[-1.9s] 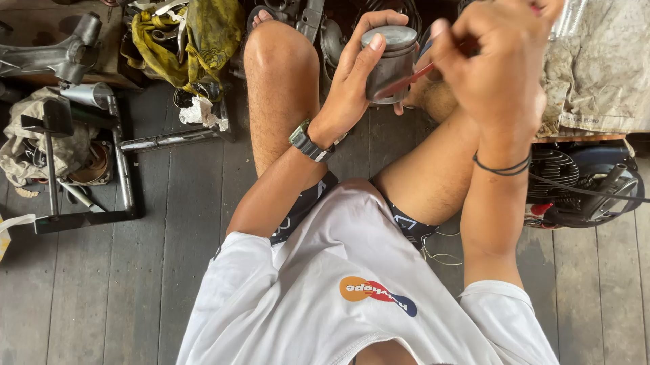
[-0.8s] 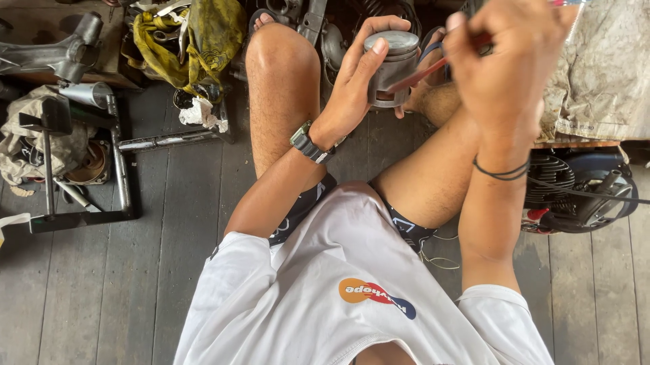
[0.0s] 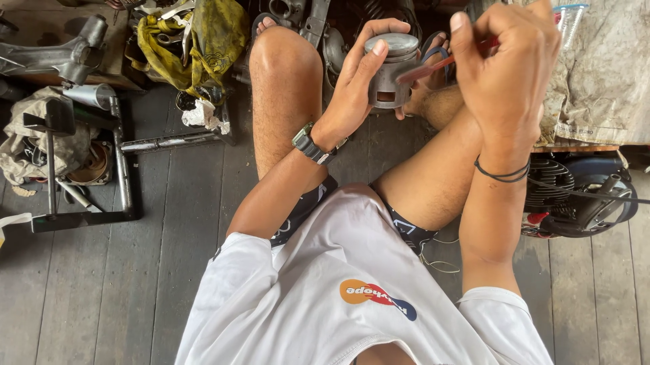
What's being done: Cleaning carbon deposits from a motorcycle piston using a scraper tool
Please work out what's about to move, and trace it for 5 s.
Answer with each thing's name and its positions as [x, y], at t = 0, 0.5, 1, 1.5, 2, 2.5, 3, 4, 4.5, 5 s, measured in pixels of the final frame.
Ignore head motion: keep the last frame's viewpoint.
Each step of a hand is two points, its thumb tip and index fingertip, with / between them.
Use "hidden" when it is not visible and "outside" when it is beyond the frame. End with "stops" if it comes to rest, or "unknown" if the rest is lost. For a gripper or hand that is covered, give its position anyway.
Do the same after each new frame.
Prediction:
red toothbrush-like scraper: [447, 61] [464, 55] [434, 74] [430, 82] [424, 84] [427, 82] [428, 82] [433, 84] [435, 78] [447, 71]
right hand: [457, 15]/[480, 57] outside/[500, 46] [441, 23]/[465, 57] [432, 32]/[462, 62] [429, 39]/[455, 63] [434, 37]/[461, 59] [436, 38]/[459, 61] [441, 35]/[467, 65] [442, 30]/[468, 53] [456, 19]/[479, 53]

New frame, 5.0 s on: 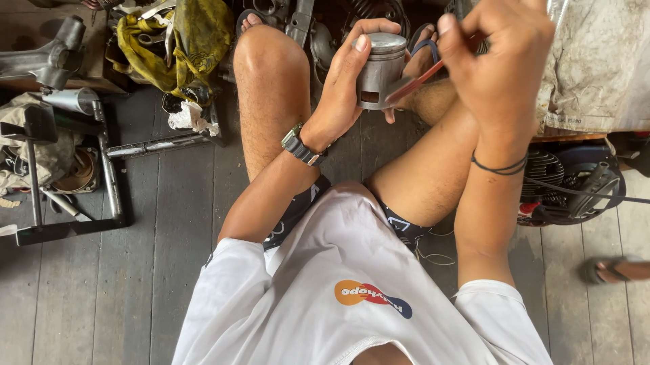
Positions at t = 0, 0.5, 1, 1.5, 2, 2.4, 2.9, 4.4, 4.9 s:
red toothbrush-like scraper: [437, 67] [431, 67] [414, 80] [419, 79] [431, 66] [417, 76] [424, 72] [418, 75] [414, 76]
right hand: [443, 15]/[468, 48] [432, 14]/[464, 50] [413, 35]/[442, 54] [419, 30]/[450, 55] [435, 16]/[463, 47] [418, 30]/[445, 53] [425, 22]/[456, 49] [417, 23]/[445, 54] [416, 27]/[444, 54]

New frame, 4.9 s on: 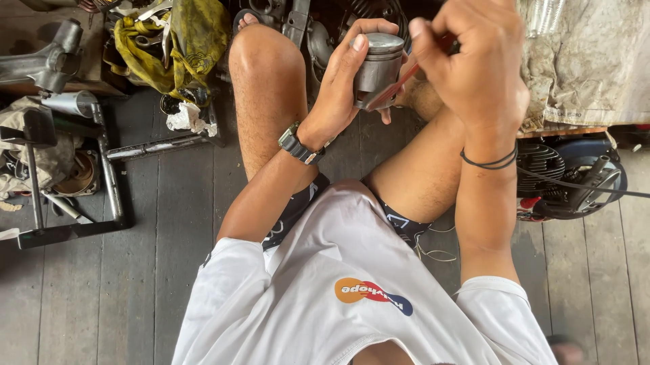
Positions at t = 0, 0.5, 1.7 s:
silver metal piston: [379, 70] [378, 70] [390, 82]
red toothbrush-like scraper: [413, 71] [432, 51] [431, 69]
left hand: [362, 39]/[392, 26] [361, 39]/[390, 27] [377, 53]/[402, 38]
right hand: [415, 20]/[443, 47] outside/[460, 33] [432, 15]/[463, 49]

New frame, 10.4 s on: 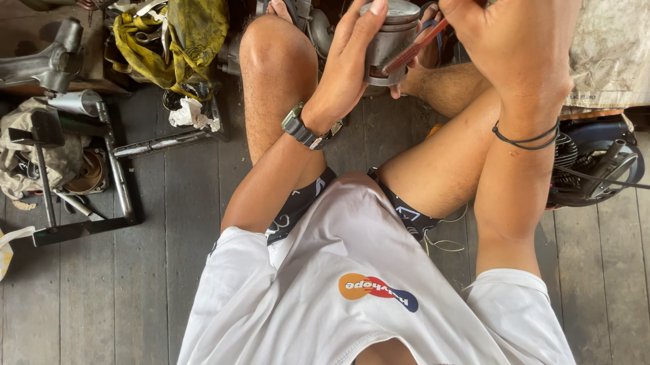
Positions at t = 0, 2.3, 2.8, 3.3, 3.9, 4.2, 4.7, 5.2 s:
silver metal piston: [391, 44] [389, 30] [388, 31] [384, 45] [377, 72] [375, 97] [364, 117] [378, 129]
red toothbrush-like scraper: [439, 27] [430, 17] [430, 24] [430, 35] [427, 61] [423, 89] [451, 132] [444, 166]
left hand: [373, 11]/outside [366, 15]/outside [366, 15]/outside [374, 26]/[383, 2] [362, 43]/[379, 29] [358, 67]/[375, 56] [338, 96]/[360, 80] [355, 109]/[374, 92]

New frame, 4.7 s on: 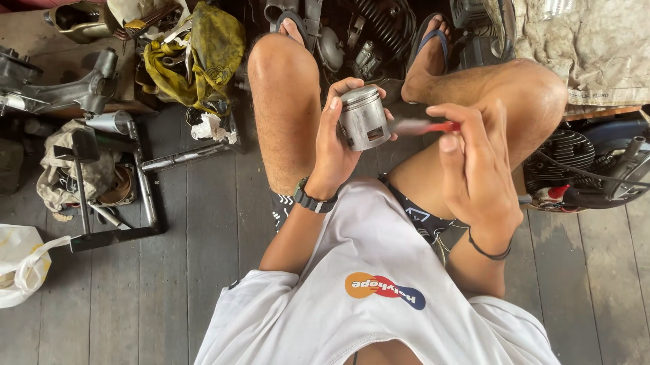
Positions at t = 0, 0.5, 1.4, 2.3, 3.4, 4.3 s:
silver metal piston: [364, 118] [377, 128] [375, 133] [369, 131] [374, 140] [371, 141]
red toothbrush-like scraper: [444, 127] [442, 161] [407, 166] [413, 162] [403, 167] [416, 159]
left hand: [338, 98]/[359, 84] [354, 110]/[373, 93] [354, 110]/[375, 97] [352, 115]/[363, 96] [351, 116]/[375, 104] [349, 113]/[379, 106]
right hand: [444, 131]/[431, 112] [431, 172]/[431, 149] [413, 166]/[416, 161] [406, 170]/[413, 161] [410, 167]/[409, 161] [417, 166]/[415, 160]

